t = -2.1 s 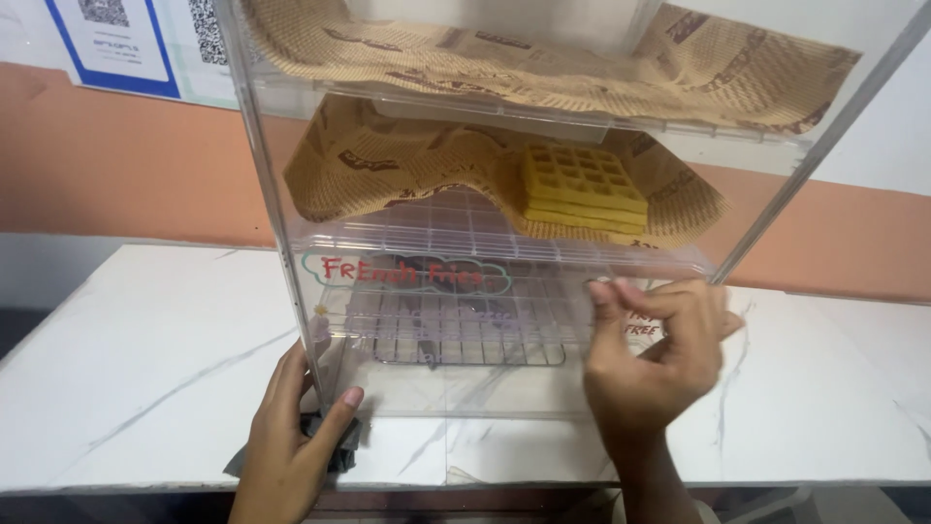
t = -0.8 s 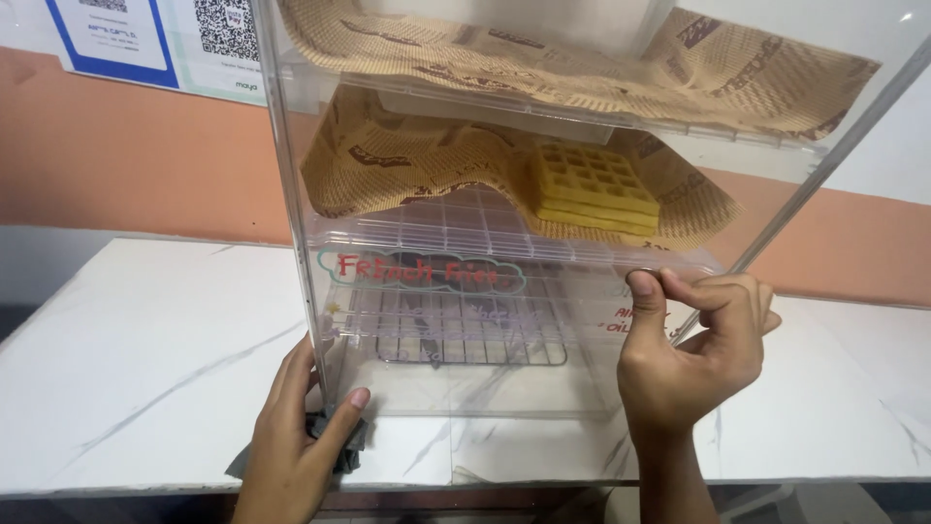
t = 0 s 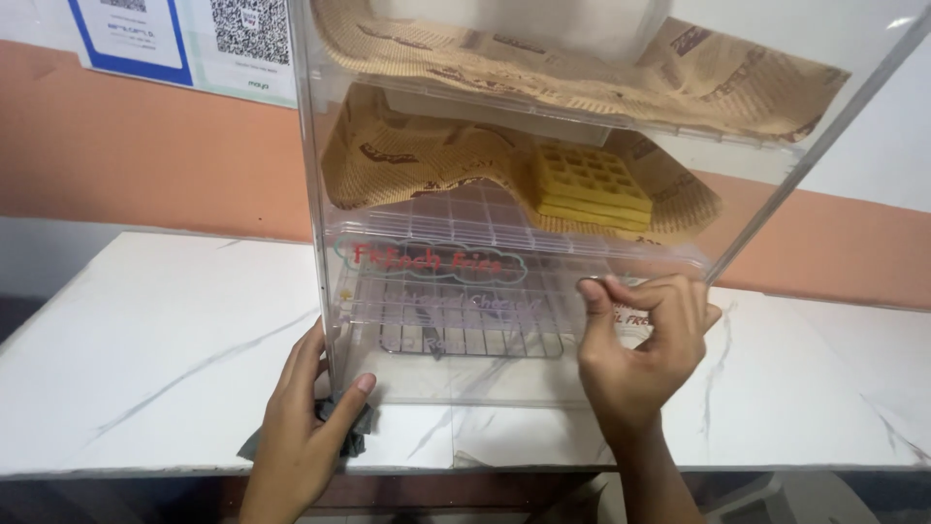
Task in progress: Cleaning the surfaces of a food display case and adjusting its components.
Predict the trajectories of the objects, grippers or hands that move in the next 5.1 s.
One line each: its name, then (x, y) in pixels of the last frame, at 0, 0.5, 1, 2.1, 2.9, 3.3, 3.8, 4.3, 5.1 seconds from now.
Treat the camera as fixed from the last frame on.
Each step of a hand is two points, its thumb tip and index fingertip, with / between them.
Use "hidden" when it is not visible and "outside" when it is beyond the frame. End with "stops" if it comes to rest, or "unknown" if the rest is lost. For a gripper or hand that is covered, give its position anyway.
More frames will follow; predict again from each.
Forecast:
small thin metal scraper: (596, 278) (648, 267) (635, 277) (645, 267) (649, 272) (651, 277) (661, 268) (617, 283) (616, 281)
left hand: (367, 375)/(334, 317) (401, 372)/(305, 314) (437, 398)/(352, 306) (422, 383)/(332, 304) (428, 384)/(324, 309) stops
right hand: (594, 276)/(623, 305) (625, 268)/(648, 289) (619, 278)/(639, 299) (623, 269)/(645, 293) (628, 274)/(654, 298) (634, 278)/(656, 302) (633, 273)/(660, 297) (619, 282)/(646, 303) (619, 278)/(647, 302)

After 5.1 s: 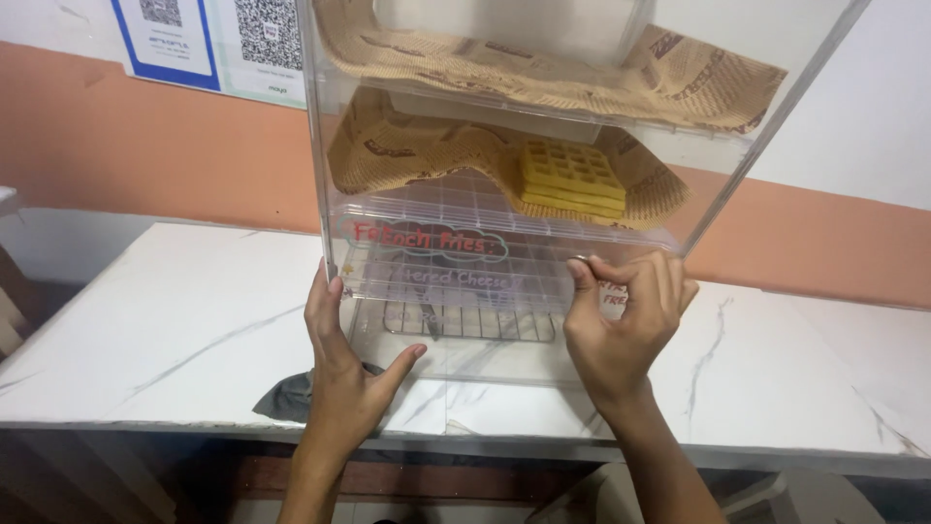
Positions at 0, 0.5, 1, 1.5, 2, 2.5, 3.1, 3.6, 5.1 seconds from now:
small thin metal scraper: (582, 258) (594, 251) (612, 240) (600, 247) (578, 252) (587, 253) (610, 248) (610, 254) (602, 252)

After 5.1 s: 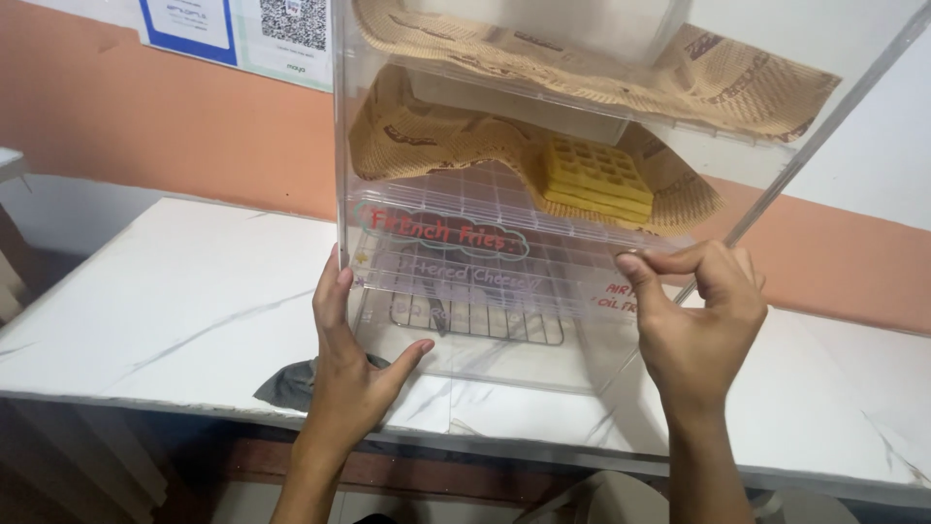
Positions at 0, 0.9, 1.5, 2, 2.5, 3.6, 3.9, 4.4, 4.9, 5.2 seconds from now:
gray cleaning cloth: (294, 384) (294, 384) (294, 384) (294, 384) (294, 384) (294, 384) (294, 384) (294, 384) (367, 369) (482, 228)
small thin metal scraper: (631, 252) (604, 265) (618, 261) (656, 251) (638, 251) (651, 343) (642, 350) (634, 352) stops
left hand: (429, 346)/(346, 266) (429, 346)/(348, 267) (429, 345)/(349, 266) (432, 341)/(351, 263) (434, 341)/(357, 267) (432, 338)/(345, 260) (434, 337)/(344, 259) (398, 392)/(362, 352) (370, 386)/(362, 358) (488, 252)/(502, 232)
right hand: (625, 257)/(653, 270) (611, 263)/(637, 279) (626, 257)/(653, 269) (632, 257)/(659, 272) (626, 262)/(647, 274) (669, 344)/(657, 347) (655, 342)/(642, 351) (644, 343)/(634, 356) stops

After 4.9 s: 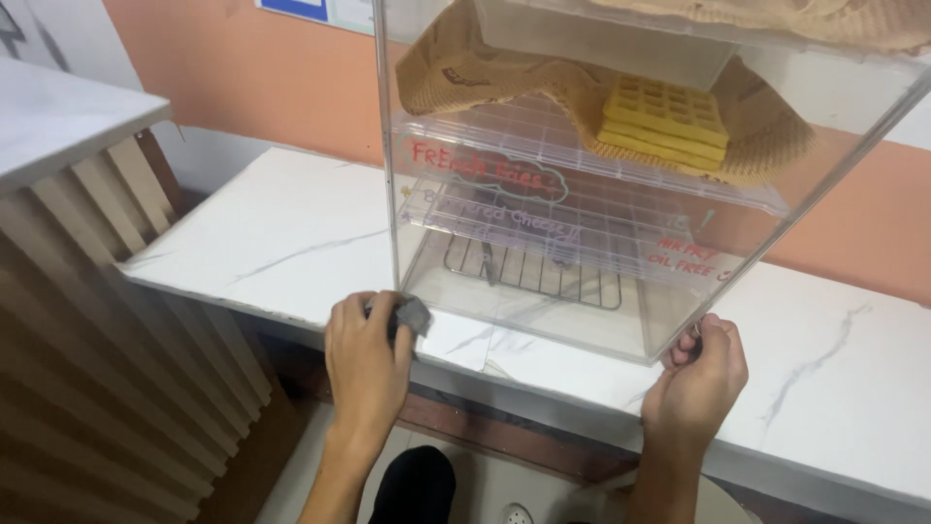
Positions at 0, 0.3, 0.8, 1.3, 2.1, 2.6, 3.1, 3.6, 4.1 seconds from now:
gray cleaning cloth: (406, 314) (493, 160) (623, 284) (607, 332) (598, 325) (407, 306) (419, 319) (415, 313) (407, 309)
small thin metal scraper: (697, 329) (693, 327) (689, 327) (689, 326) (690, 330) (690, 330) (682, 286) (669, 221) (678, 199)
left hand: (404, 329)/(399, 302) (504, 189)/(506, 160) (626, 303)/(648, 281) (606, 341)/(623, 321) (599, 348)/(611, 326) (449, 323)/(427, 318) (446, 304)/(370, 205) (443, 306)/(396, 225) (433, 303)/(392, 224)
right hand: (711, 319)/(697, 334) (707, 320)/(691, 331) (708, 317)/(689, 328) (705, 318)/(692, 328) (709, 321)/(695, 335) (707, 324)/(690, 335) (736, 333)/(736, 327) (655, 225)/(678, 221) (672, 205)/(690, 203)

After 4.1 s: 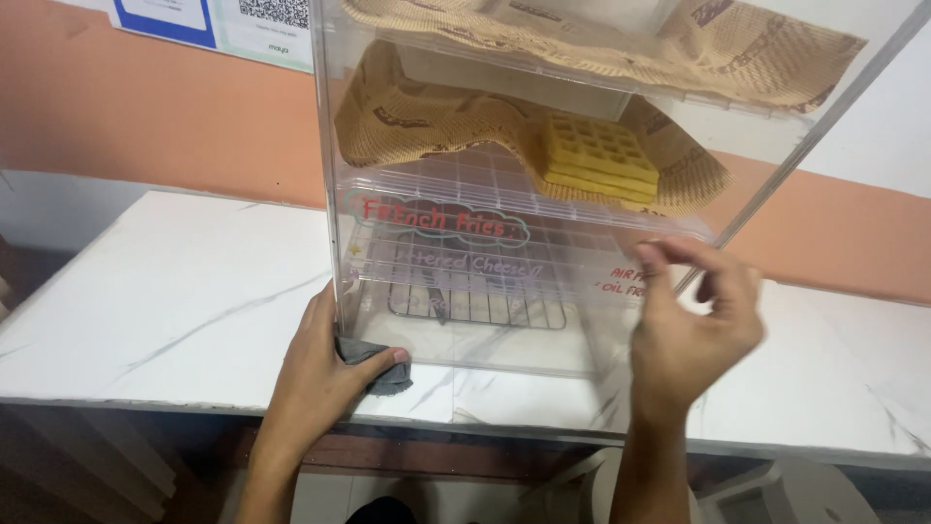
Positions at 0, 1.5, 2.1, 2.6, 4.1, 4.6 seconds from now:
small thin metal scraper: (649, 243) (659, 239) (631, 238) (633, 239) (632, 225) (661, 234)
right hand: (642, 248)/(661, 248) (634, 246)/(652, 266) (633, 235)/(654, 258) (631, 234)/(654, 259) (622, 230)/(645, 252) (628, 248)/(649, 265)

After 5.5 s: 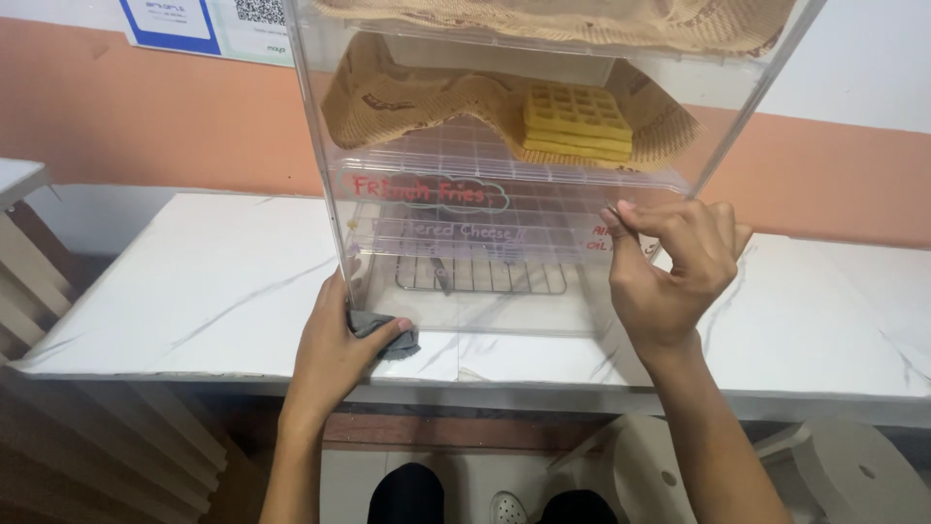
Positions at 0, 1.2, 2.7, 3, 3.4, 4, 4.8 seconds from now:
small thin metal scraper: (612, 208) (590, 222) (590, 219) (600, 215) (672, 182) (641, 203) (644, 191)
right hand: (614, 208)/(625, 220) (591, 223)/(609, 218) (615, 214)/(624, 224) (615, 210)/(631, 222) (647, 201)/(661, 211) (648, 207)/(658, 219) (641, 200)/(650, 216)

